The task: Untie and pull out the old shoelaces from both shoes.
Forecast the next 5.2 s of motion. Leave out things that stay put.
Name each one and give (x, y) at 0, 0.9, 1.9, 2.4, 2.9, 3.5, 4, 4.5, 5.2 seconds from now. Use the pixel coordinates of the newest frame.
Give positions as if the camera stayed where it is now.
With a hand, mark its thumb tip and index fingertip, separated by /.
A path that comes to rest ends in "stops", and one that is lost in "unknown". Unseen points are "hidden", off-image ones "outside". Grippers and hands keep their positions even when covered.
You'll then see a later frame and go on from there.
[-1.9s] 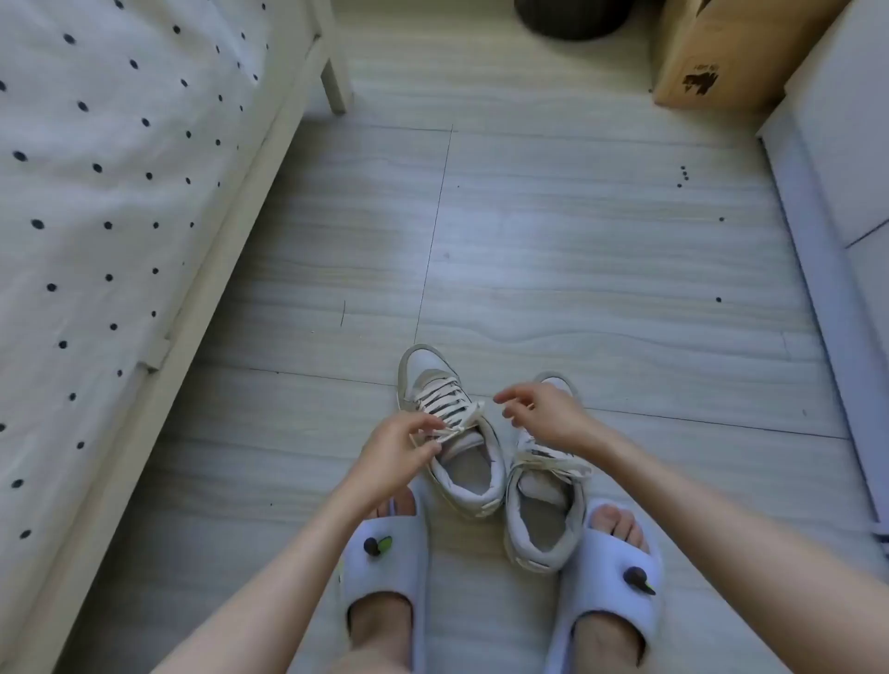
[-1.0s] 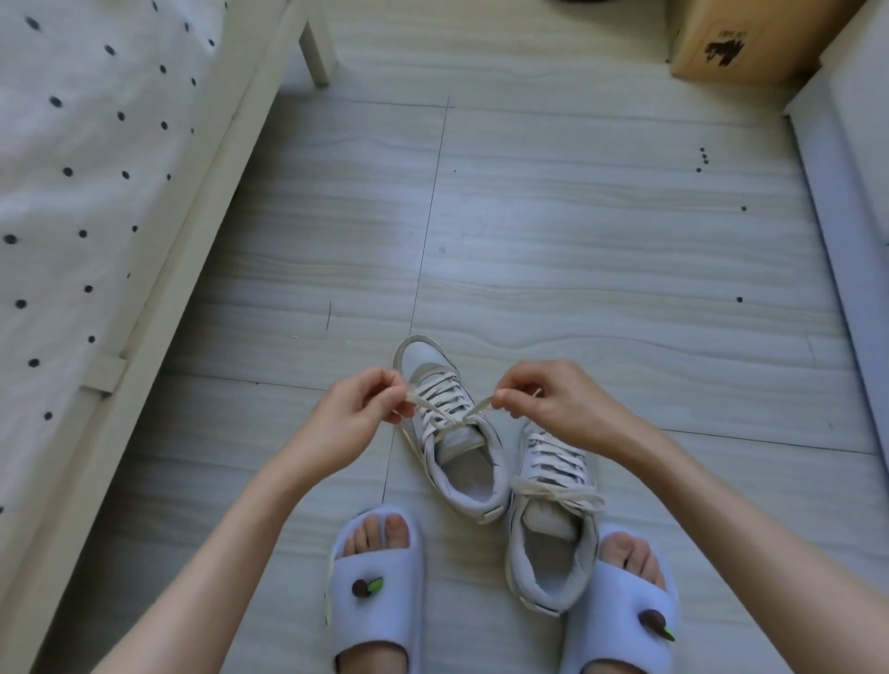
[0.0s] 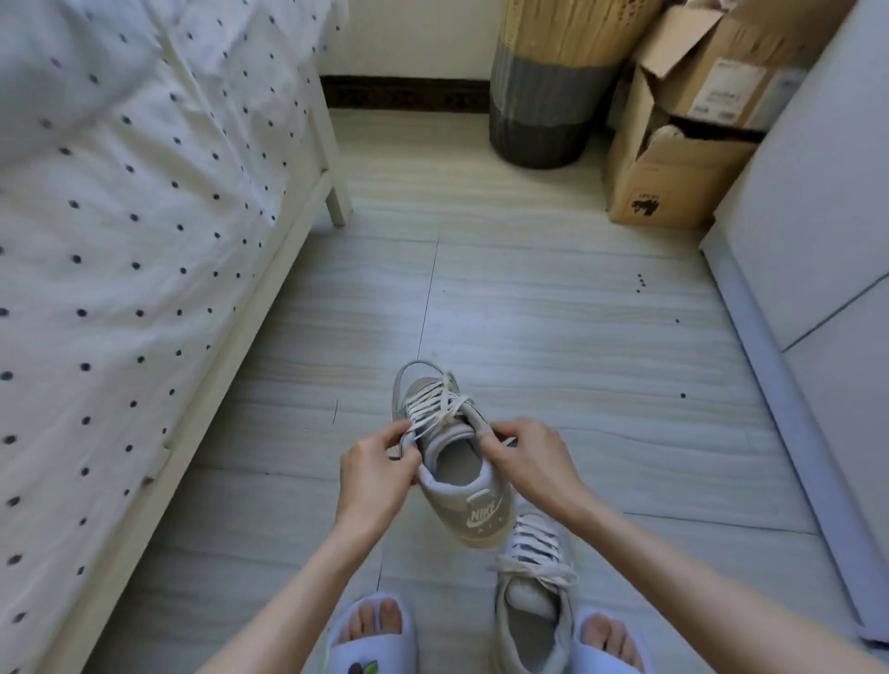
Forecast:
white and grey sneaker: (450, 447) (600, 265) (612, 332) (620, 330) (552, 385) (556, 392) (558, 370) (598, 374) (607, 310)
white flat shoelace: (435, 404) (595, 173) (564, 298) (617, 333) (577, 423) (573, 404) (511, 338) (539, 346) (560, 296)
left hand: (412, 444)/(416, 420) (563, 285)/(582, 326) (468, 285)/(454, 258) (568, 357)/(512, 410) (613, 308)/(624, 282) (607, 300)/(597, 248) (455, 210)/(426, 118) (170, 102)/(247, 144) (548, 286)/(548, 305)
right hand: (482, 432)/(498, 462) (745, 208)/(682, 229) (721, 270)/(701, 286) (740, 264)/(708, 277) (664, 313)/(632, 297) (666, 322)/(638, 315) (669, 306)/(648, 295) (724, 289)/(706, 318) (756, 257)/(746, 264)

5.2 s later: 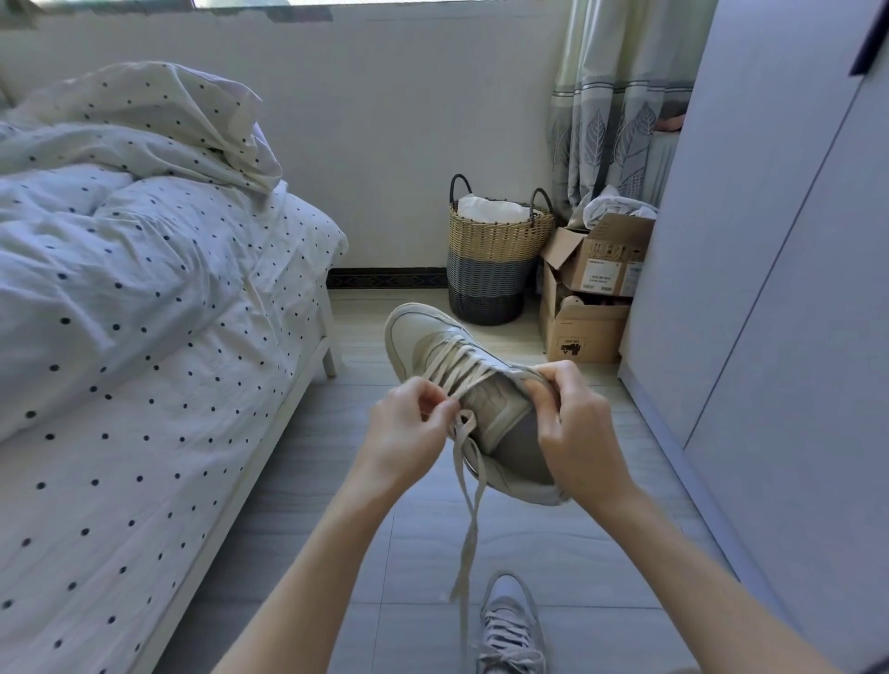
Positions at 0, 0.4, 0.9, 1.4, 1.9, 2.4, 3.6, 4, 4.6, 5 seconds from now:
white and grey sneaker: (479, 404) (481, 406) (488, 393) (499, 405) (495, 397) (477, 412) (444, 452) (471, 451) (481, 437) (467, 460)
white flat shoelace: (460, 400) (457, 396) (469, 385) (472, 394) (469, 387) (454, 397) (427, 456) (441, 438) (445, 423) (437, 466)
left hand: (452, 395)/(453, 403) (406, 376)/(410, 371) (457, 420)/(472, 402) (419, 395)/(409, 370) (440, 394)/(443, 401) (433, 378)/(440, 381) (434, 388)/(436, 391) (422, 394)/(417, 349) (323, 356)/(335, 358) (451, 413)/(458, 400)
right hand: (526, 378)/(523, 381) (532, 378)/(528, 385) (549, 362)/(541, 372) (553, 372)/(547, 380) (560, 361)/(549, 371) (521, 381)/(522, 389) (493, 401)/(492, 411) (501, 408)/(505, 412) (517, 392)/(518, 402) (496, 410)/(501, 414)

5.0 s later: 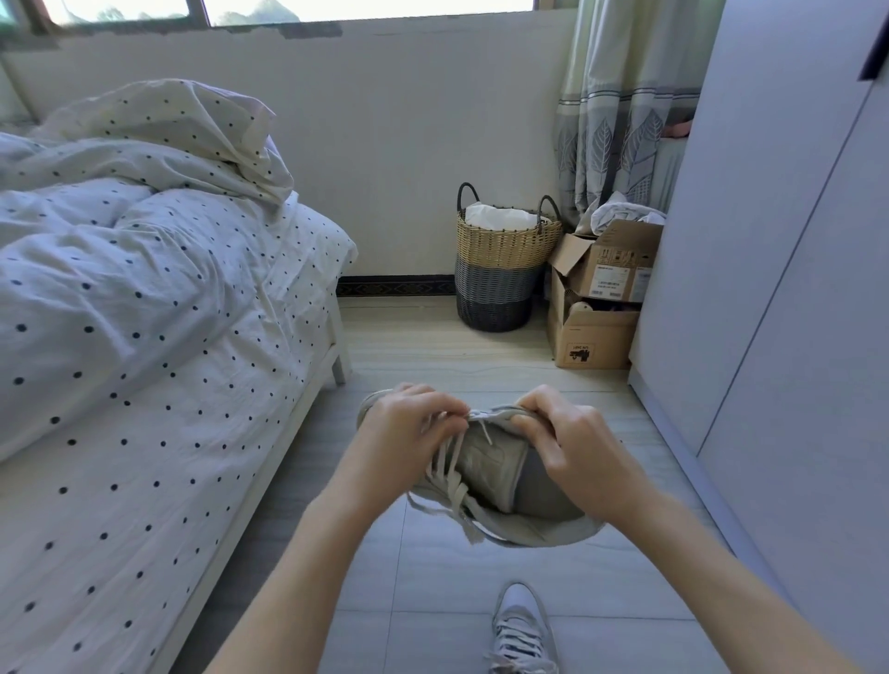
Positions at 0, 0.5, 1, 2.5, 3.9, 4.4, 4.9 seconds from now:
white and grey sneaker: (479, 466) (502, 420) (503, 378) (498, 396) (493, 404) (524, 408) (495, 420)
white flat shoelace: (449, 471) (469, 413) (478, 355) (468, 381) (468, 390) (495, 394) (469, 405)
left hand: (463, 419)/(470, 406) (439, 403)/(447, 429) (492, 401)/(495, 398) (371, 360)/(385, 365) (470, 414)/(465, 436) (448, 394)/(433, 417) (454, 394)/(447, 384)
right hand: (508, 415)/(512, 419) (546, 386)/(545, 392) (563, 357)/(558, 358) (555, 368)/(550, 374) (550, 376)/(547, 381) (575, 373)/(571, 381) (544, 388)/(546, 393)

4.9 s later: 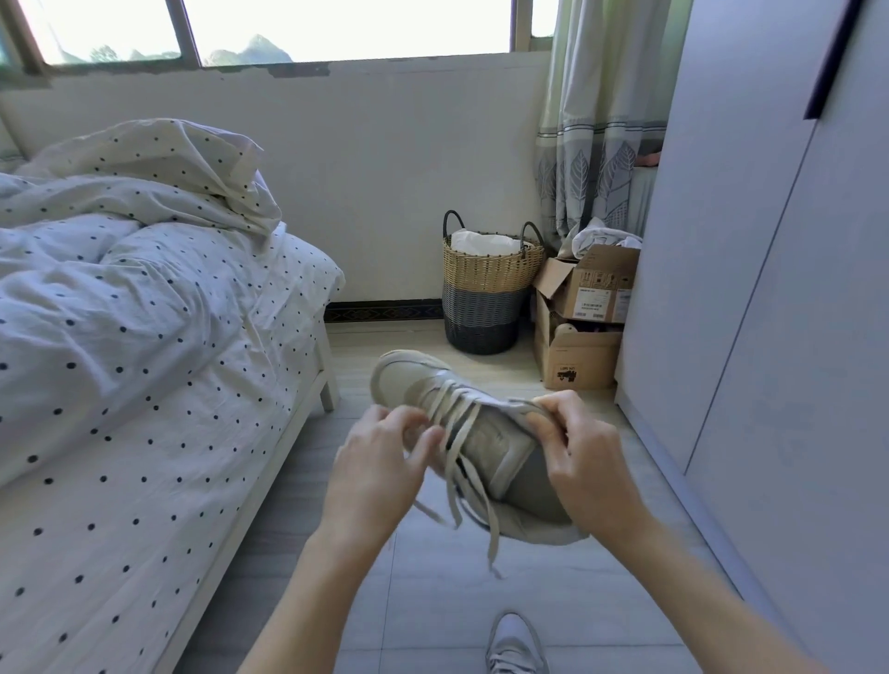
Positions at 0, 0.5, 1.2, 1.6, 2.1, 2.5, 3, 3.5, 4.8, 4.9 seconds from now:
white and grey sneaker: (478, 446) (461, 462) (470, 469) (468, 483) (478, 454) (471, 477) (467, 479) (473, 414) (478, 450) (485, 441)
white flat shoelace: (453, 431) (436, 458) (428, 444) (461, 498) (440, 437) (428, 472) (415, 464) (441, 405) (438, 436) (442, 428)
left hand: (438, 421)/(431, 411) (406, 414)/(406, 419) (333, 402)/(345, 398) (440, 430)/(450, 400) (354, 383)/(360, 391) (436, 407)/(425, 391) (380, 367)/(394, 378) (431, 408)/(432, 412) (414, 414)/(416, 458) (434, 408)/(433, 455)
right hand: (525, 412)/(527, 418) (506, 415)/(507, 427) (512, 421)/(513, 436) (496, 435)/(498, 440) (518, 408)/(522, 424) (503, 422)/(505, 432) (501, 421)/(502, 438) (533, 390)/(528, 389) (533, 411)/(530, 418) (546, 406)/(541, 410)

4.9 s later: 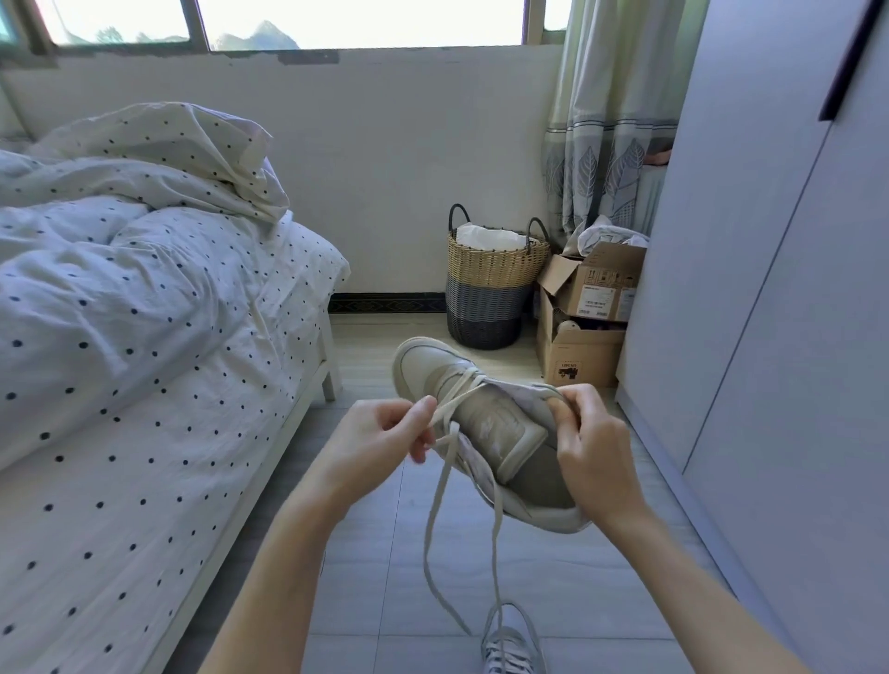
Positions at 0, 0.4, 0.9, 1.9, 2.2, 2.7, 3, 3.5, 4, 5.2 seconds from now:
white and grey sneaker: (490, 432) (501, 416) (533, 408) (522, 407) (480, 407) (511, 411) (484, 434) (455, 453) (460, 487) (502, 471)
white flat shoelace: (450, 417) (466, 391) (496, 390) (486, 399) (444, 399) (476, 402) (451, 411) (413, 448) (416, 481) (455, 452)
left hand: (442, 397)/(441, 443) (429, 392)/(434, 408) (453, 427)/(442, 464) (409, 418)/(428, 424) (452, 411)/(447, 450) (367, 359)/(382, 407) (436, 405)/(426, 395) (385, 395)/(388, 407) (424, 420)/(431, 413) (345, 391)/(350, 397)
right hand: (552, 399)/(547, 403) (567, 383)/(561, 391) (598, 378)/(589, 385) (588, 382)/(581, 385) (547, 379)/(544, 382) (568, 383)/(563, 385) (535, 400)/(535, 402) (512, 407)/(511, 412) (499, 432)/(501, 438) (541, 420)/(542, 436)

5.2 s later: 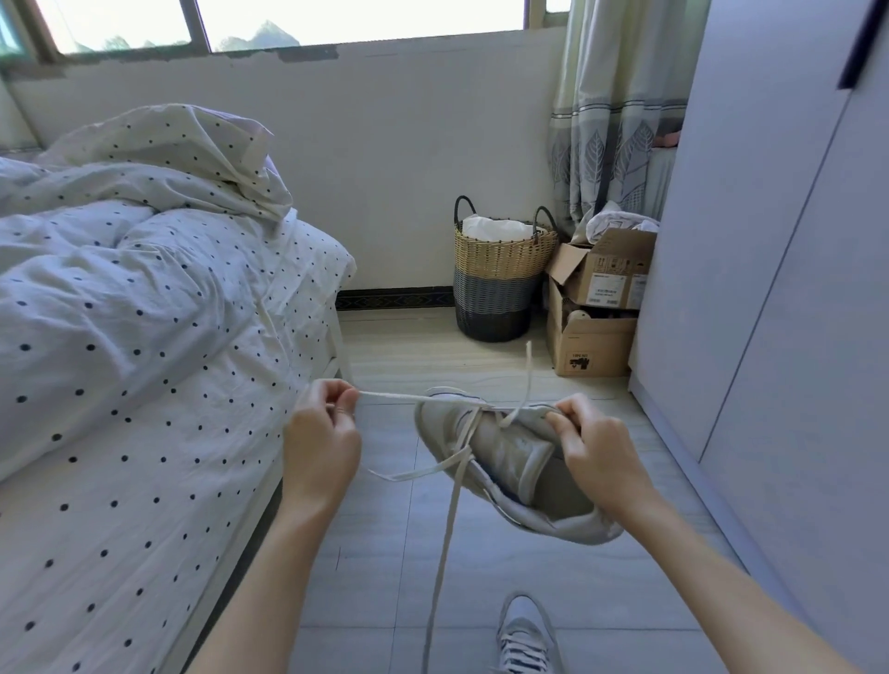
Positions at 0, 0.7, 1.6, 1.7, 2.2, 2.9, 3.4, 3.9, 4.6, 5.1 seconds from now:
white and grey sneaker: (510, 463) (484, 485) (510, 469) (511, 467) (523, 517) (458, 392) (494, 396) (497, 411) (493, 412) (480, 453)
white flat shoelace: (461, 445) (423, 493) (462, 455) (463, 453) (476, 525) (420, 373) (457, 370) (469, 368) (465, 382) (466, 480)
left hand: (349, 386)/(354, 392) (438, 428)/(449, 434) (407, 378)/(416, 385) (414, 379)/(424, 386) (377, 367)/(392, 373) (458, 386)/(421, 389) (451, 393)/(449, 388) (464, 373)/(473, 394) (461, 386)/(446, 393) (444, 381)/(435, 393)
right hand: (549, 411)/(550, 426) (512, 424)/(511, 424) (545, 415)/(544, 426) (546, 412)/(547, 424) (532, 449)/(537, 456) (523, 374)/(522, 374) (529, 371)/(525, 347) (540, 369)/(532, 382) (536, 368)/(530, 380) (505, 400)/(506, 412)

